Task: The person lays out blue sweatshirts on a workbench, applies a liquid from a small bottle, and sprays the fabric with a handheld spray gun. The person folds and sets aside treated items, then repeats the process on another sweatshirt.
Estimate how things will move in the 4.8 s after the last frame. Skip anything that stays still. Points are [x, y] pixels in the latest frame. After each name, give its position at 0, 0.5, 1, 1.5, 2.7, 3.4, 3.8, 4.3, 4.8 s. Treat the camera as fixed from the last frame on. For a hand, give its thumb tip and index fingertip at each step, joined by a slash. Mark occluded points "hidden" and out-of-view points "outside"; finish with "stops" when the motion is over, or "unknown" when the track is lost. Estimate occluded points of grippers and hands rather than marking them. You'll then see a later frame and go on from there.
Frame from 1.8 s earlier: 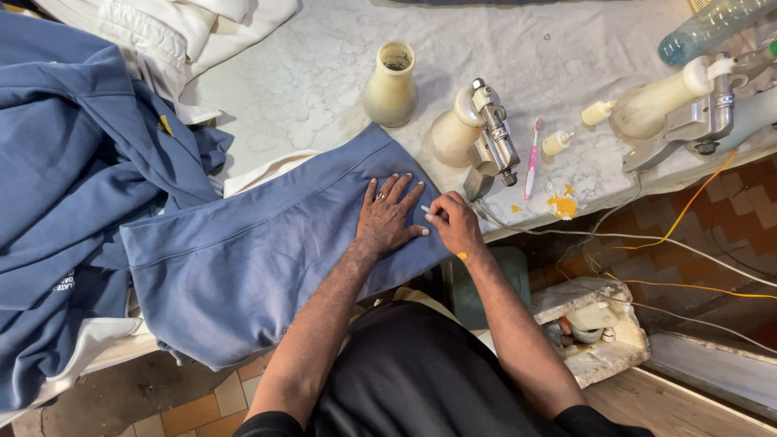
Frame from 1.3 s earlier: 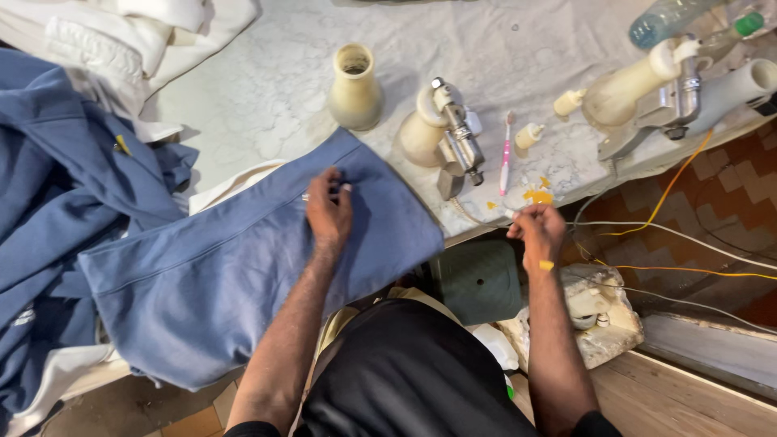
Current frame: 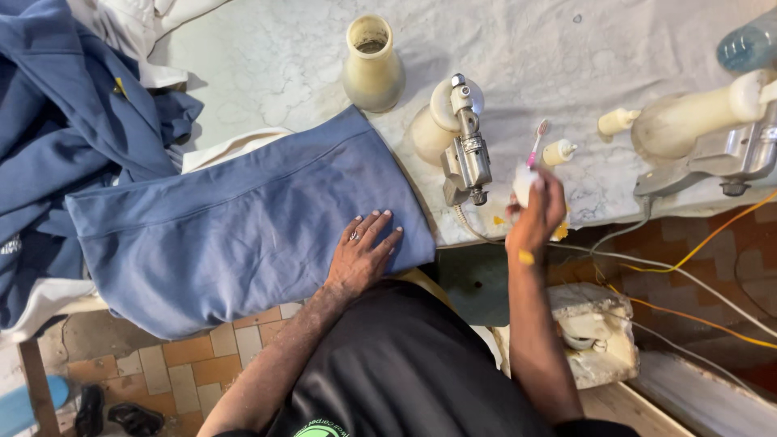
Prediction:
folded blue sweatpants: [249, 228] [249, 228] [249, 228] [249, 228] [257, 223] [256, 222] [263, 222] stops
small white dropper bottle: [526, 185] [424, 232] [419, 221] [417, 214] hidden hidden [494, 158] stops
metal spray gun with cream tank: [454, 136] [454, 136] [454, 136] [454, 136] [454, 136] [474, 191] [467, 345] [452, 361] [457, 352]
left hand: [391, 255]/[402, 231] [389, 279]/[403, 272] [379, 273]/[393, 268] [377, 260]/[391, 258] [345, 123]/[331, 124] [381, 175]/[361, 160] [385, 171]/[367, 171] [378, 172]/[382, 166] [376, 170]/[380, 165]
right hand: [536, 180]/[530, 169] [417, 236]/[428, 215] [414, 223]/[425, 203] [413, 218]/[424, 199] [491, 178]/[518, 151] [455, 225]/[475, 207] [456, 373]/[482, 350] [452, 395]/[460, 379] [447, 394]/[456, 365]

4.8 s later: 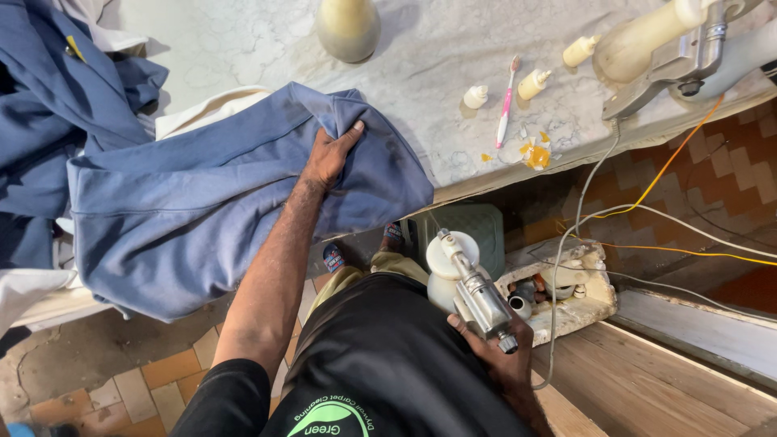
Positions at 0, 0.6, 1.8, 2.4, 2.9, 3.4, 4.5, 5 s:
folded blue sweatpants: [249, 198] [249, 198] [251, 199] [250, 197] [246, 194] [250, 196] [266, 188] [258, 198]
metal spray gun with cream tank: [467, 286] [462, 287] [463, 279] [476, 270] [450, 100] [445, 81] stops
left hand: [360, 124]/[362, 122] [359, 124]/[362, 121] [352, 119]/[355, 116] [354, 116]/[350, 110] [351, 87]/[330, 53] [340, 102]/[327, 103] [380, 164]/[393, 154] [377, 157]/[391, 145]
right hand: [462, 332]/[466, 303] [465, 329]/[468, 310] [466, 314]/[467, 293] [462, 302]/[477, 285] [433, 135]/[450, 123] [430, 126]/[436, 113] [401, 186]/[434, 162] [398, 188]/[429, 166]

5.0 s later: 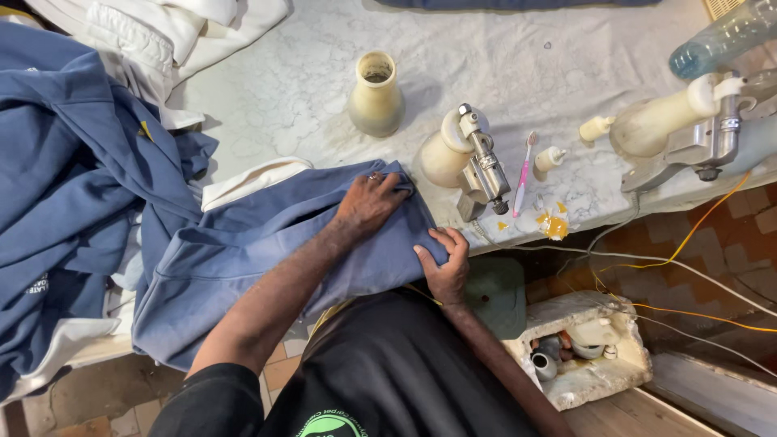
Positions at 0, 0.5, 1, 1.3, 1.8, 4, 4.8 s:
folded blue sweatpants: [285, 252] [284, 253] [302, 240] [308, 242] [291, 250] outside outside
left hand: [398, 219]/[412, 207] [403, 223]/[419, 213] [280, 215]/[268, 190] [202, 256]/[163, 227] [132, 242]/[96, 233] outside [335, 260]/[351, 259]
right hand: [417, 249]/[448, 229] [415, 254]/[442, 230] [420, 252]/[450, 232] [429, 253]/[456, 235] [441, 252]/[474, 241] outside outside

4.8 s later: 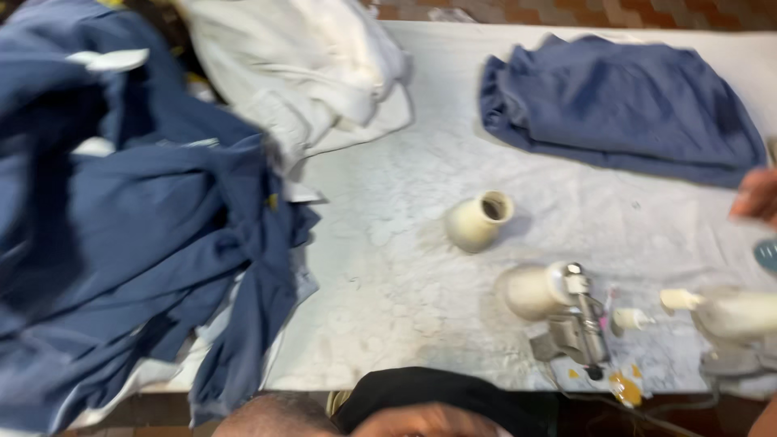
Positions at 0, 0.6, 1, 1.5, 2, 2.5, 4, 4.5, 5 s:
blue sweatshirt with white collar: [218, 206] [218, 206] [184, 216] [327, 344] [363, 336] [341, 418] outside outside [322, 327]
left hand: [456, 413]/[471, 415] outside [75, 208]/[24, 165] [13, 176]/outside [309, 342]/[277, 304] outside unknown
right hand: [750, 192]/[727, 188] [309, 248]/[316, 233] [284, 207]/[275, 194] [511, 379]/[516, 351] [484, 369]/[509, 358] [527, 418]/[533, 404] outside outside [500, 288]/[507, 272]

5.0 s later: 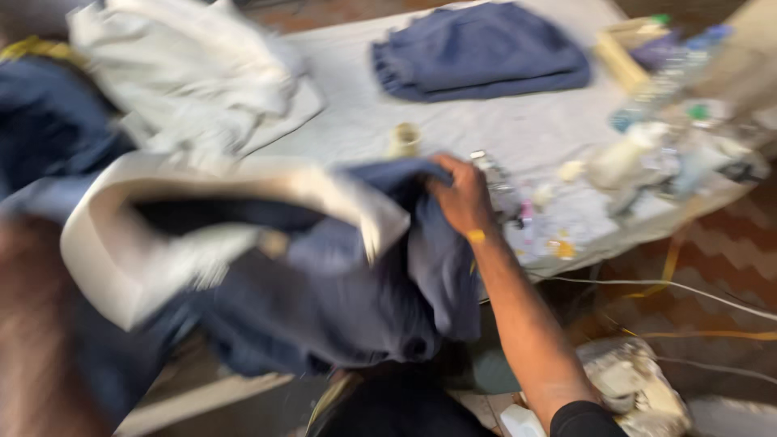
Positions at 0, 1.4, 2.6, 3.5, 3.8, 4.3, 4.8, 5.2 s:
blue sweatshirt with white collar: [297, 273] [260, 278] [252, 272] [249, 278] stops
yellow marker sticker: hidden [410, 244] [410, 244] [394, 243] [397, 243] [397, 242] [400, 241] [465, 273]
left hand: [40, 219]/[24, 201] [276, 315]/[262, 304] [304, 208]/[305, 196] [369, 277]/[333, 226] [372, 272]/[343, 221] [388, 269]/[377, 204] [386, 270]/[377, 203] [391, 254]/[376, 211]
right hand: [426, 178]/[428, 167] [471, 294]/[487, 277] [443, 250]/[447, 232] [393, 242]/[398, 232] [396, 245]/[401, 237] [389, 239]/[391, 231] [390, 242]/[392, 236] [464, 272]/[471, 261]

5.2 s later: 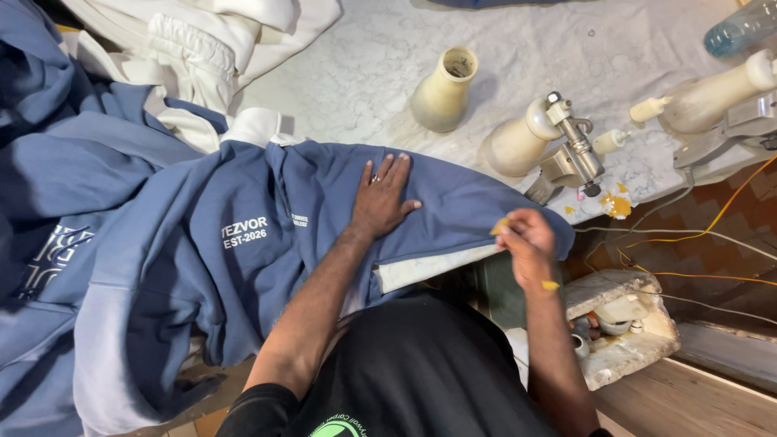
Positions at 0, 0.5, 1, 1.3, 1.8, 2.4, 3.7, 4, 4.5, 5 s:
blue sweatshirt with white collar: [267, 237] [267, 237] [272, 247] [290, 249] [282, 242] [324, 240] [521, 338] [466, 399] [423, 393] [329, 210]
yellow marker sticker: [500, 226] [612, 207] hidden hidden hidden hidden hidden hidden hidden hidden
left hand: [422, 206]/[406, 156] [485, 249]/[475, 204] [484, 229]/[480, 204] [539, 263]/[545, 245] [179, 238]/[122, 226] [172, 228]/[168, 228] [362, 294]/[346, 296] outside outside [183, 227]/[156, 207]
right hand: [505, 230]/[513, 218] [614, 205]/[619, 201] [628, 191]/[630, 193] [533, 237]/[532, 228] [435, 179]/[446, 164] [461, 186]/[467, 174] [676, 335]/[655, 324] [647, 413]/[633, 398] [720, 286]/[695, 273] [495, 182]/[503, 172]

